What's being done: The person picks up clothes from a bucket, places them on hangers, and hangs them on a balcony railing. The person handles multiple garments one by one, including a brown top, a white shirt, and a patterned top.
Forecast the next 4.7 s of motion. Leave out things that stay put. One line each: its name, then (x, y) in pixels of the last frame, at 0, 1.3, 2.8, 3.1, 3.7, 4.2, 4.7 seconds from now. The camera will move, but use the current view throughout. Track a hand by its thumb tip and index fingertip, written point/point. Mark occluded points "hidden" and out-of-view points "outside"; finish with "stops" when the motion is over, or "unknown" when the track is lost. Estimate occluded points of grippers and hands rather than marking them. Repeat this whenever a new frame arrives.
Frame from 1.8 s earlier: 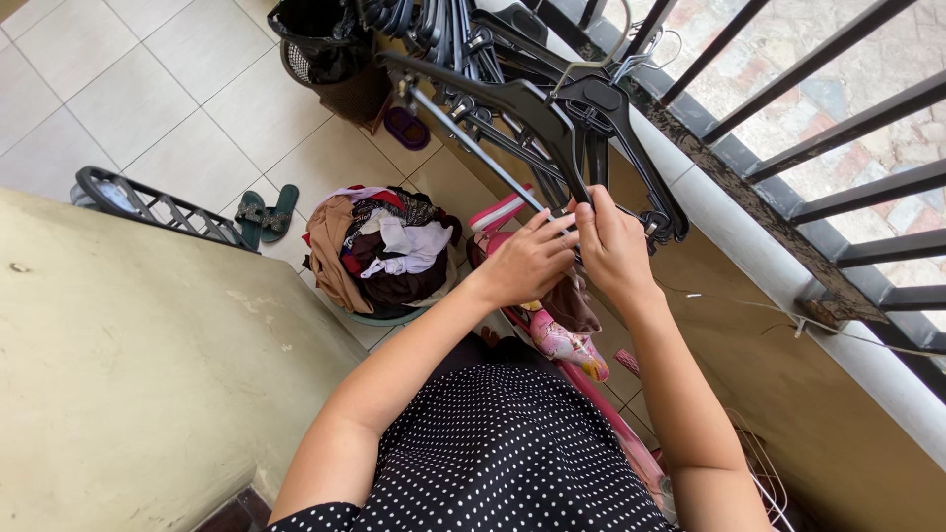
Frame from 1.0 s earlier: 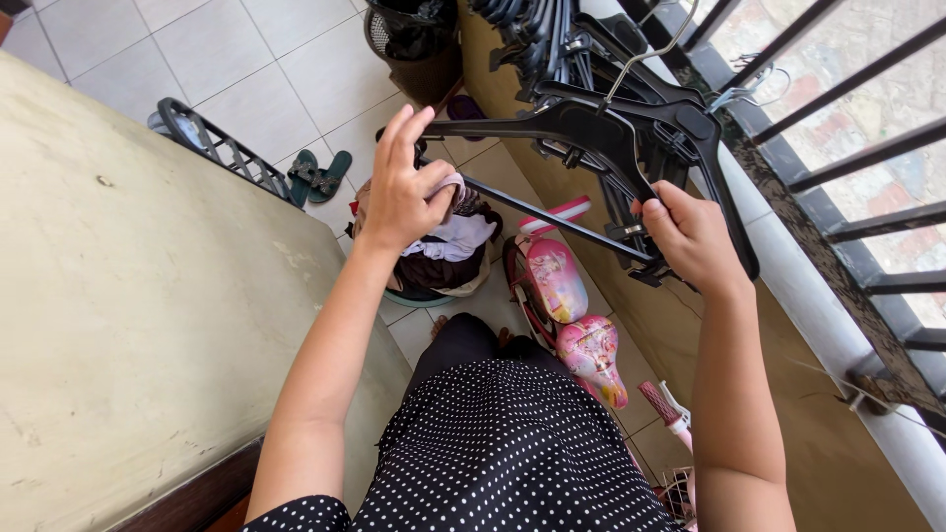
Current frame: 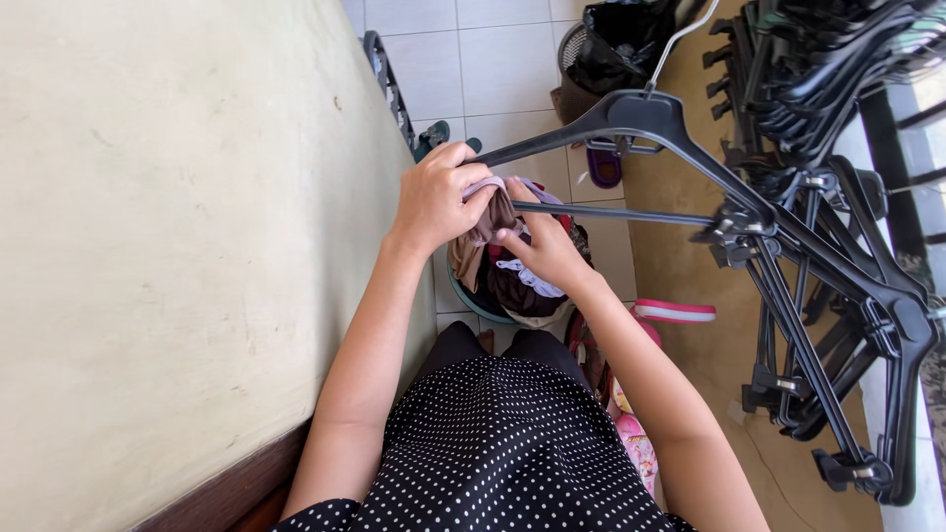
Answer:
black clip hanger: (639, 124) (620, 69) (609, 86) (577, 74) (550, 42) (519, 48) (593, 44)
small brown garment: (485, 225) (544, 132) (522, 236) (491, 213) (517, 192) (556, 164) (557, 170)
left hand: (492, 185)/(486, 180) (516, 199)/(498, 200) (486, 217)/(491, 181) (469, 208)/(473, 180) (457, 201)/(463, 176) (447, 204)/(454, 180) (481, 195)/(489, 168)
right hand: (498, 234)/(510, 180) (565, 101)/(573, 45) (500, 222)/(516, 227) (504, 214)/(496, 193) (551, 176)/(555, 169) (599, 132)/(605, 139) (523, 204)/(508, 184)

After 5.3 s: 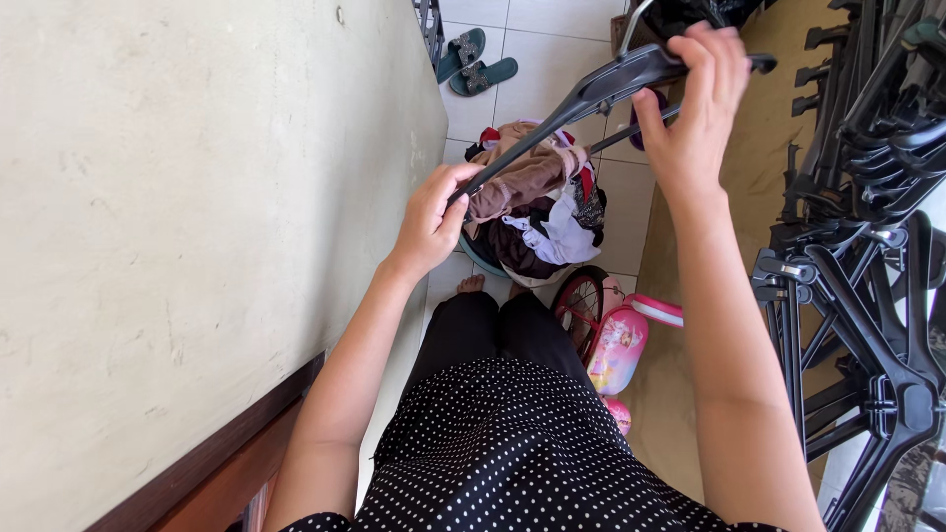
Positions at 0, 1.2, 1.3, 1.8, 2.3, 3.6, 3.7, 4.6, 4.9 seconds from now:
black clip hanger: (621, 77) (556, 103) (553, 99) (570, 93) (608, 100) (568, 64) (561, 64) (546, 71) (545, 76)
small brown garment: (525, 177) (527, 148) (529, 146) (546, 154) (564, 167) (546, 139) (546, 141) (539, 160) (529, 159)
white sock with black sole: (565, 225) (565, 225) (565, 225) (702, 162) (766, 121) (619, 84) (616, 84) (600, 102) (591, 104)
white strappy top: (547, 247) (547, 247) (547, 247) (547, 247) (547, 247) (547, 247) (547, 247) (640, 213) (652, 207)
left hand: (465, 197)/(479, 173) (495, 160)/(497, 165) (498, 159)/(500, 164) (510, 164)/(516, 167) (531, 162)/(536, 167) (516, 131)/(522, 139) (508, 135)/(516, 142) (503, 146)/(511, 155) (495, 145)/(505, 155)
right hand: (652, 91)/(686, 50) (638, 229)/(637, 220) (633, 231)/(630, 222) (640, 215)/(643, 213) (662, 205)/(668, 204) (650, 219)/(649, 222) (647, 232)/(649, 236) (599, 244)/(619, 237) (620, 247)/(619, 255)

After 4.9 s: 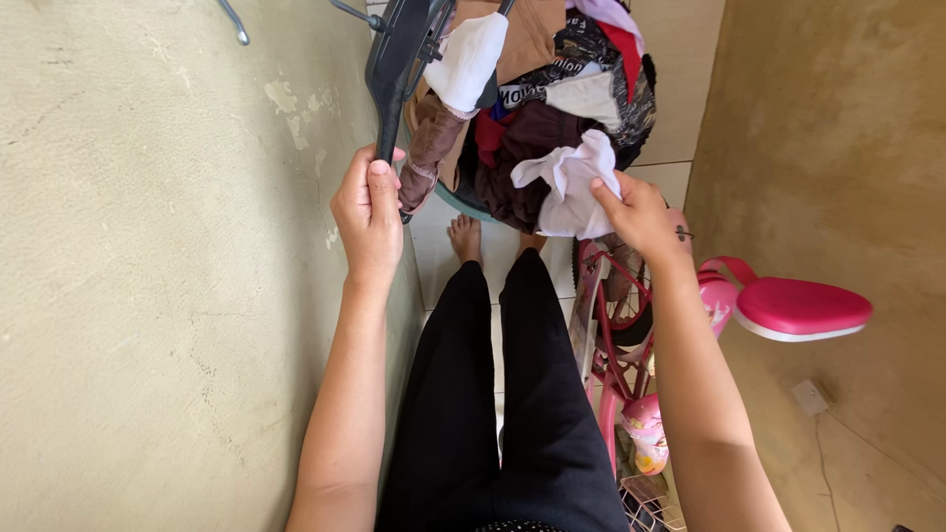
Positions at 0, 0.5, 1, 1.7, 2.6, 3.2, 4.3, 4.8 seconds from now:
black clip hanger: (405, 41) (463, 39) (534, 104) (525, 110) (495, 69) (540, 90) (407, 64) (403, 71)
small brown garment: (429, 151) (444, 155) (470, 194) (465, 199) (441, 207) (447, 214) stops
white sock with black sole: (467, 65) (493, 89) (511, 157) (508, 166) (472, 182) (479, 192) (467, 163) (473, 162)
white strappy top: (573, 185) (692, 127) (577, 141) (495, 129) (510, 201) (513, 189) (503, 92) (509, 86)
black patterned garment with lettered band: (599, 86) (599, 86) (599, 86) (599, 86) (599, 86) (599, 86) (599, 86) (695, 186)
left hand: (379, 155)/(401, 154) (404, 157)/(418, 158) (432, 184)/(440, 189) (427, 190)/(434, 190) (418, 175)/(432, 180) (435, 177)/(446, 186) (403, 192)/(421, 187) (404, 195)/(423, 189)
right hand: (595, 185)/(600, 190) (743, 167)/(732, 119) (541, 156)/(548, 113) (539, 122)/(546, 112) (593, 130)/(594, 132) (573, 128)/(587, 103) (644, 198)/(677, 157) (634, 236)/(636, 233)

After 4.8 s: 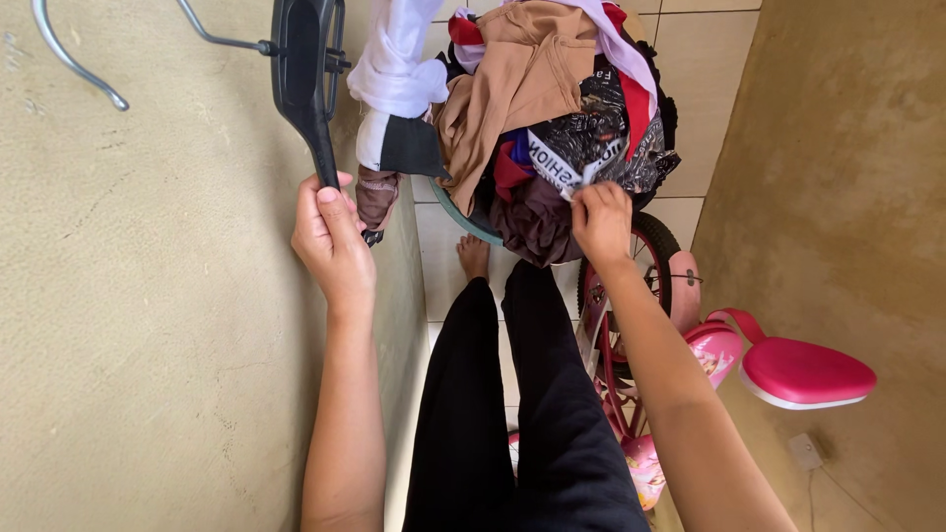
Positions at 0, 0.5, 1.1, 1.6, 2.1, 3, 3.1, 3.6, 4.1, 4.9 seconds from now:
black clip hanger: (303, 53) (304, 50) (301, 64) (306, 70) (336, 71) (373, 51) (354, 25) outside (320, 70) (410, 183)
small brown garment: (377, 195) (373, 192) (356, 206) (349, 210) hidden hidden hidden hidden hidden hidden
white sock with black sole: (396, 143) (393, 140) (368, 151) (358, 163) (368, 174) (325, 148) (320, 145) (294, 129) (307, 180) hidden
white strappy top: (399, 59) (398, 57) (362, 58) (367, 42) (380, 76) (433, 88) (426, 71) (318, 41) (332, 113) (480, 201)
black patterned garment with lettered band: (599, 145) (612, 117) (565, 110) (499, 126) (497, 173) (426, 215) (419, 218) (401, 204) (361, 201) (409, 177)
left hand: (325, 185)/(347, 177) (325, 185)/(348, 179) (316, 195)/(339, 192) (312, 192)/(326, 191) (360, 194)/(350, 196) (381, 187)/(374, 174) (367, 174)/(357, 169) (278, 149)/(267, 148) (273, 156)/(289, 178) (320, 207)/(328, 198)
right hand: (577, 201)/(578, 198) (534, 144)/(546, 112) (562, 163)/(573, 162) (538, 178)/(551, 180) (541, 128)/(497, 134) (420, 200)/(408, 196) (414, 197)/(418, 195) (465, 193)/(438, 176) (357, 200)/(343, 169) (351, 104)/(357, 104)

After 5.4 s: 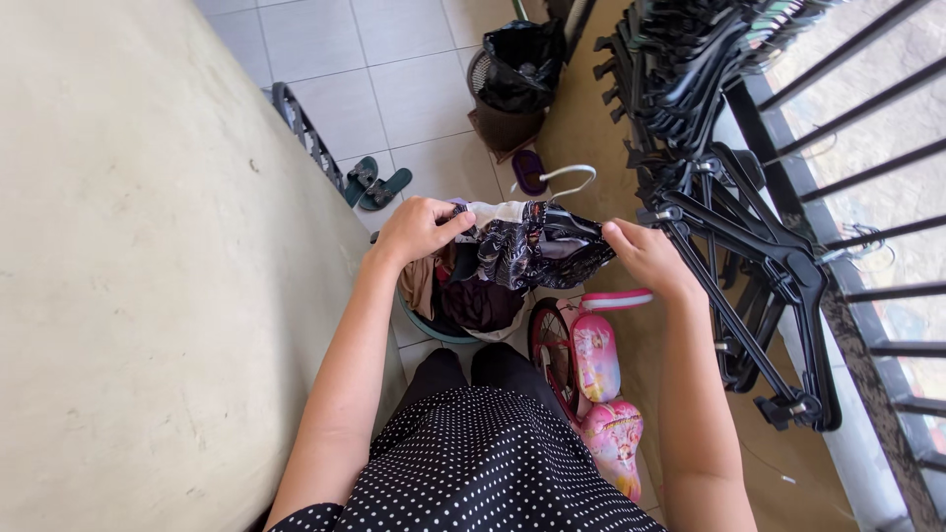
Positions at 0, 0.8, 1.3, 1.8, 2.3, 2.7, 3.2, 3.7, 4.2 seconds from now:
black clip hanger: (544, 222) (746, 335) (887, 507) outside outside outside outside hidden hidden
black patterned garment with lettered band: (535, 248) (667, 327) (741, 441) outside outside outside outside outside hidden
left hand: (472, 219)/(449, 235) (645, 231)/(618, 231) (834, 369)/(834, 365) outside outside outside outside unknown
right hand: (606, 227)/(606, 227) (800, 443)/(813, 430) outside outside outside outside outside unknown

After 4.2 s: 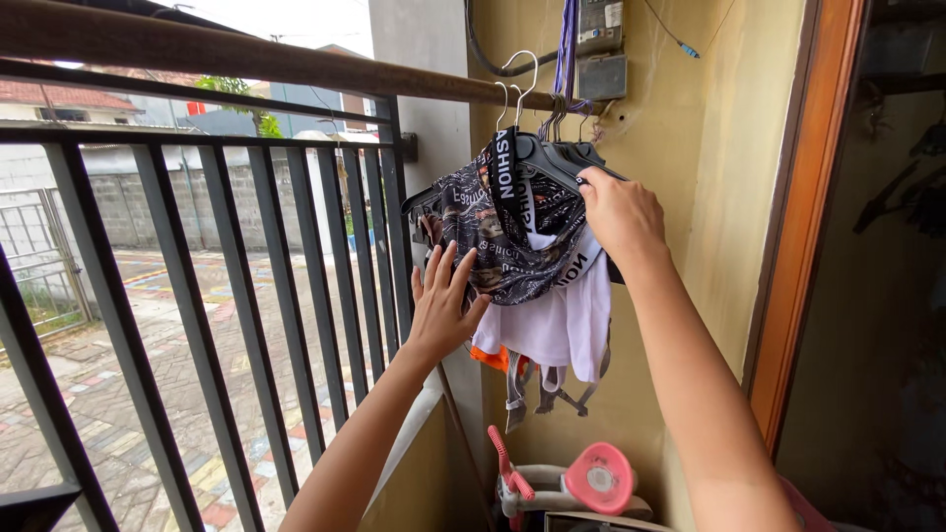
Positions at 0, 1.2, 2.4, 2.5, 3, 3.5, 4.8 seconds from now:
black clip hanger: (520, 154) (501, 146) hidden hidden hidden hidden hidden
white strappy top: (554, 318) (493, 303) (493, 303) (493, 303) hidden hidden hidden
black patterned garment with lettered band: (506, 229) (485, 206) (485, 206) hidden hidden hidden hidden
left hand: (486, 299)/(472, 251) (445, 294)/(428, 246) outside/(250, 494) outside outside outside unknown
right hand: (583, 186)/(584, 175) (500, 239)/(497, 200) (307, 508)/(296, 469) outside/(265, 502) outside outside unknown

